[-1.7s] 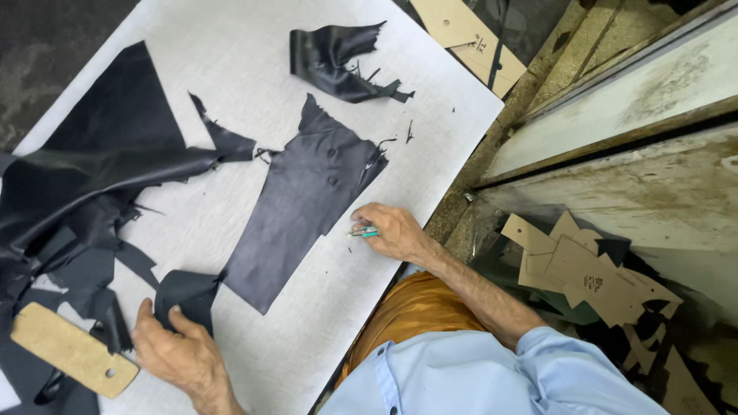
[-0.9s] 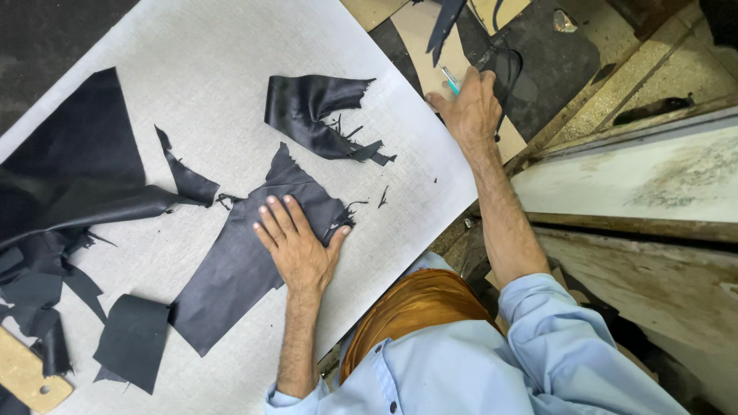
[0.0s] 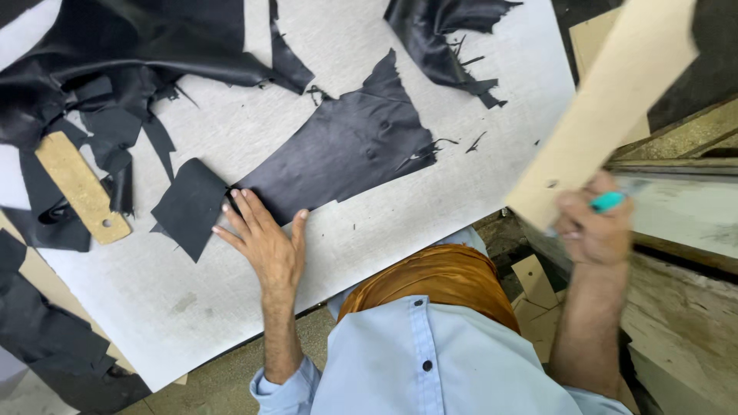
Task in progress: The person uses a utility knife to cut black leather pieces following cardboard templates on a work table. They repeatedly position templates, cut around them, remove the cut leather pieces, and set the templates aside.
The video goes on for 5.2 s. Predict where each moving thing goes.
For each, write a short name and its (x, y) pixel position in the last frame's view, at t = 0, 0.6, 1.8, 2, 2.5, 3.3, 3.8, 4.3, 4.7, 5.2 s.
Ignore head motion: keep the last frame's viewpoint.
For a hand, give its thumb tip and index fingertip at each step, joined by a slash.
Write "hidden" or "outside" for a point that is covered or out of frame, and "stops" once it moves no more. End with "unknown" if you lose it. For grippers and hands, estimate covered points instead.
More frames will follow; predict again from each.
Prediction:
teal utility knife: (607, 202) (441, 177) (395, 136) (405, 138) (424, 152) (393, 166) (329, 141) (319, 157) (407, 69) (403, 74)
curved cardboard template: (605, 104) (357, 174) (323, 166) (323, 161) (323, 161) (323, 161) (355, 129) (356, 143) (328, 167) (331, 153)
matte dark leather panel: (190, 207) (190, 207) (190, 207) (175, 196) (176, 196) (68, 153) (68, 168) stops
left hand: (312, 211)/(251, 190) (293, 231)/(294, 224) (264, 238)/(248, 201) (252, 230)/(225, 189) (258, 214)/(242, 200) (26, 184)/(6, 166) (368, 234)/(323, 186) (370, 245)/(323, 192) (365, 244)/(319, 189) (363, 222)/(320, 180)
right hand: (568, 195)/(567, 178) (403, 174)/(407, 165) (391, 135)/(392, 109) (396, 135)/(406, 103) (413, 148)/(417, 142) (386, 168)/(386, 155) (281, 172)/(266, 162) (272, 188)/(260, 177) (360, 114)/(344, 106) (408, 78)/(408, 67)

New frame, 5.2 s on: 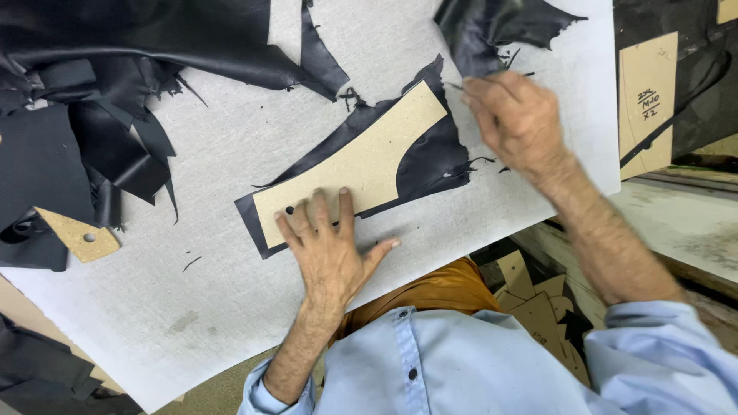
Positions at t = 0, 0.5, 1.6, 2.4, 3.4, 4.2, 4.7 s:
teal utility knife: (459, 88) (426, 83) (426, 138) (388, 204) (351, 229) (517, 185) (461, 226)
curved cardboard template: (363, 164) (328, 185) (343, 199) (347, 212) (384, 168) (364, 175) (377, 173)
left hand: (396, 239)/(350, 193) (386, 159)/(412, 112) (361, 161)/(412, 113) (370, 167)/(416, 112) (318, 185)/(369, 156) (304, 197)/(356, 168) (312, 195)/(367, 156)
right hand: (464, 92)/(467, 80) (441, 96)/(437, 78) (420, 134)/(436, 124) (381, 199)/(389, 184) (298, 256)/(289, 249) (438, 197)/(435, 192) (272, 241)/(273, 238)

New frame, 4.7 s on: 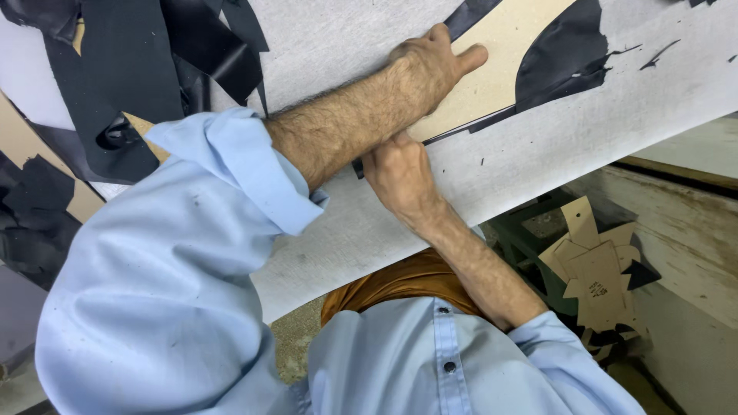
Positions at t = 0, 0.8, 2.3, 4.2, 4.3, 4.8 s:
teal utility knife: (611, 120) (498, 197) (421, 61) hidden hidden outside
curved cardboard template: (490, 69) (477, 76) (463, 143) stops
tapered black leather piece: (467, 17) (467, 17) (304, 165) (266, 210) (265, 210) (244, 209)
large black leather hide: (213, 46) (213, 46) (213, 46) outside outside outside
left hand: (409, 101)/(477, 49) (405, 154)/(435, 109) (249, 202)/(244, 195) (239, 218)/(227, 218) (230, 218)/(219, 216) (199, 226)/(190, 221)
right hand: (372, 150)/(373, 147) (480, 190)/(497, 171) (409, 62)/(400, 22) outside outside outside

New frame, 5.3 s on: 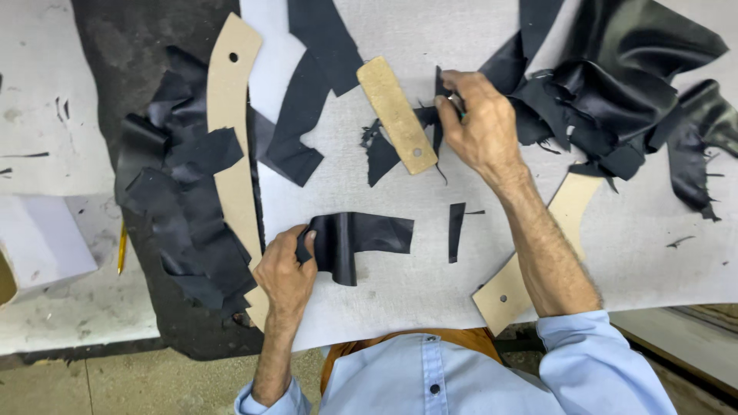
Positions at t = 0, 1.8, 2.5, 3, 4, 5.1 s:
teal utility knife: (457, 104) hidden (470, 219) (572, 234) hidden (439, 178)
tapered black leather piece: (352, 240) (357, 240) (304, 232) (304, 232) (316, 255) hidden
matte dark leather panel: (325, 40) (325, 40) (406, 154) (431, 261) (344, 231) hidden
left hand: (310, 233)/(302, 230) (317, 235)/(309, 229) (354, 262)/(310, 213) (338, 304)/(341, 296) (325, 234)/(323, 195) outside
right hand: (444, 100)/(450, 77) outside (457, 218)/(451, 203) (534, 217)/(542, 200) (390, 238)/(387, 222) (421, 175)/(427, 181)

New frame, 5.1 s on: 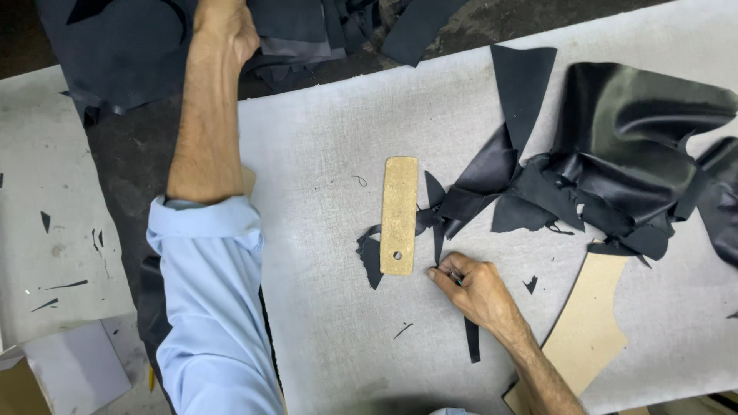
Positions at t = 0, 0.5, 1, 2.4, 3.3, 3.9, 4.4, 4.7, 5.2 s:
teal utility knife: (452, 276) (502, 379) (608, 365) outside outside outside outside outside (565, 340)
curved cardboard template: (583, 332) (583, 332) (566, 348) outside hidden hidden hidden hidden hidden
long black leather strip: (502, 144) (502, 144) (502, 144) (502, 144) (502, 144) (502, 144) (501, 198) (549, 280) (563, 299)
ragged triangular leather scrap: (370, 256) (370, 256) (370, 256) (370, 256) (370, 256) (370, 256) (370, 256) (495, 302) (526, 359)
small narrow leather offcut: (472, 340) (472, 340) (472, 340) (472, 340) (472, 340) (526, 393) hidden hidden hidden
left hand: outside (353, 311)/(357, 298) outside (493, 373)/(483, 346) outside (513, 396)/(512, 390) (478, 229)/(482, 207) (569, 371)/(553, 334) (508, 242)/(516, 225)
right hand: (433, 275)/(440, 278) (489, 373)/(493, 362) (564, 369)/(628, 340) outside outside outside outside outside/(645, 405) (555, 344)/(568, 328)

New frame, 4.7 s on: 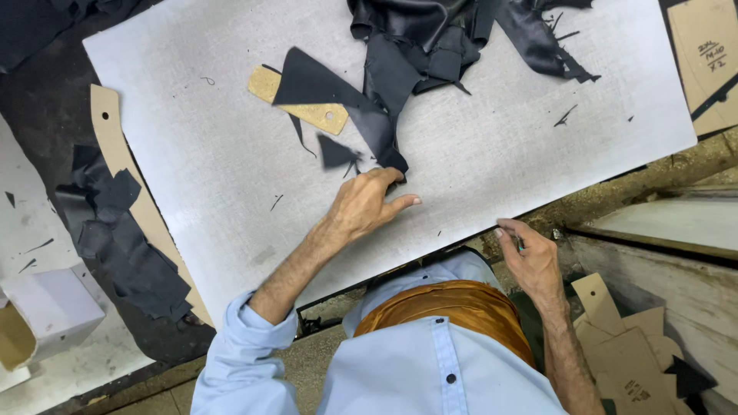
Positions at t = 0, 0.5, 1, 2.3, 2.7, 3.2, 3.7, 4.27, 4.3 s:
teal utility knife: (517, 241) (413, 175) (576, 113) (453, 202) (388, 194) (452, 171) (458, 182) (445, 213) (449, 219)
long black leather strip: (340, 101) (364, 122) (366, 213) (376, 197) stops
ragged triangular leather scrap: (336, 152) (385, 201) (529, 164) (549, 157) stops
left hand: (409, 194)/(392, 168) (331, 93)/(331, 75) (354, 193)/(362, 201) (351, 240)/(310, 202) (353, 245)/(308, 203) (347, 249)/(304, 204) (344, 244)/(301, 204) (331, 235)/(298, 203) (331, 235)/(300, 203)
right hand: (499, 233)/(501, 219) (403, 180)/(415, 165) (560, 107)/(573, 90) (411, 209)/(395, 200) (339, 232)/(332, 220) (399, 193)/(391, 188) (464, 190)/(464, 184) (450, 217)/(452, 209) (453, 224)/(455, 215)

